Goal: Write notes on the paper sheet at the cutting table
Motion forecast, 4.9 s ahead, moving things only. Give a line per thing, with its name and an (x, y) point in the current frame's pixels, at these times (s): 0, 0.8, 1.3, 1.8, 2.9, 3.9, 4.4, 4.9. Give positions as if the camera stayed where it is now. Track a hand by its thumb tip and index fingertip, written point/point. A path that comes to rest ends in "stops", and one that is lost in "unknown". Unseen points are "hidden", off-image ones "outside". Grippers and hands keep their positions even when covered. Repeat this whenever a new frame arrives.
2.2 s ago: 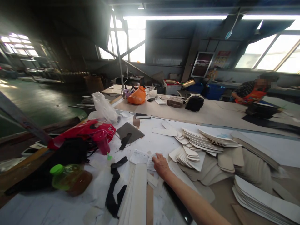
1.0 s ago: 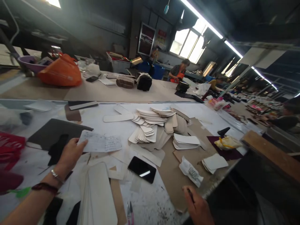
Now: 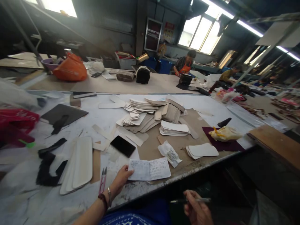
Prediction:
ballpoint pen: (192, 201) (143, 179) (142, 177) (137, 185) (137, 186) stops
left hand: (132, 171)/(133, 169) (125, 177)/(125, 174) (118, 190)/(127, 182) (122, 190)/(126, 181) stops
right hand: (186, 194)/(184, 194) (135, 172)/(136, 174) (133, 172)/(133, 171) (130, 176)/(130, 180) (130, 177)/(130, 181) (132, 176)/(130, 180) stops

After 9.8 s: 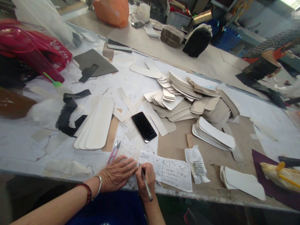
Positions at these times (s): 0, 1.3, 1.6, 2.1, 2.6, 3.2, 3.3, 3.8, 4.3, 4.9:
ballpoint pen: (147, 185) (147, 184) (147, 184) (149, 185) (148, 184) (149, 184) (149, 184) (155, 190) (152, 189) (151, 189)
right hand: (142, 168)/(141, 171) (143, 168)/(141, 171) (143, 169)/(141, 171) (144, 169)/(143, 170) (145, 168)/(143, 170) (144, 168)/(143, 170) (144, 168)/(143, 171) (149, 173)/(147, 174) (146, 172)/(144, 173) (146, 172)/(145, 173)

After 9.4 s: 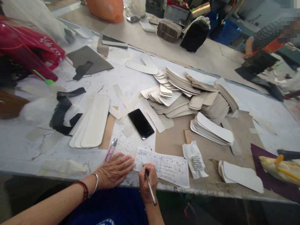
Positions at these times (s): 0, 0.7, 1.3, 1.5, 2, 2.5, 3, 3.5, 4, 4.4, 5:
ballpoint pen: (150, 186) (150, 185) (151, 185) (153, 188) (151, 185) (154, 185) (157, 186) (155, 185) (154, 185) stops

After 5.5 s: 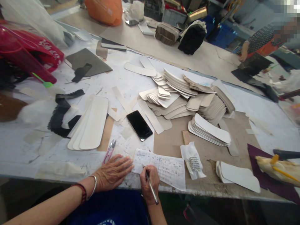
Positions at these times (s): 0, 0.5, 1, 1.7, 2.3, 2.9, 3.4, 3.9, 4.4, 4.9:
white paper sheet with handwriting: (159, 169) (159, 169) (159, 169) (159, 170) (155, 169) (153, 168) (150, 162) (143, 158) (140, 164) (141, 162)
ballpoint pen: (151, 186) (153, 186) (153, 186) (168, 187) (173, 186) (176, 179) (173, 190) (159, 187) (147, 182) (159, 180)
left hand: (125, 176)/(133, 168) (126, 175)/(133, 168) (124, 173)/(133, 167) (123, 175)/(133, 169) (121, 174)/(132, 169) (121, 173)/(133, 169) (123, 152)/(126, 156) (120, 171)/(127, 164) (123, 164)/(130, 161) (121, 164)/(128, 160)
right hand: (146, 170)/(144, 172) (147, 170)/(146, 173) (147, 171)/(145, 173) (168, 172)/(171, 165) (172, 175)/(180, 176) (169, 173)/(175, 173) (169, 173)/(177, 173) (161, 168)/(167, 169) (150, 168)/(154, 167) (155, 170)/(165, 169)

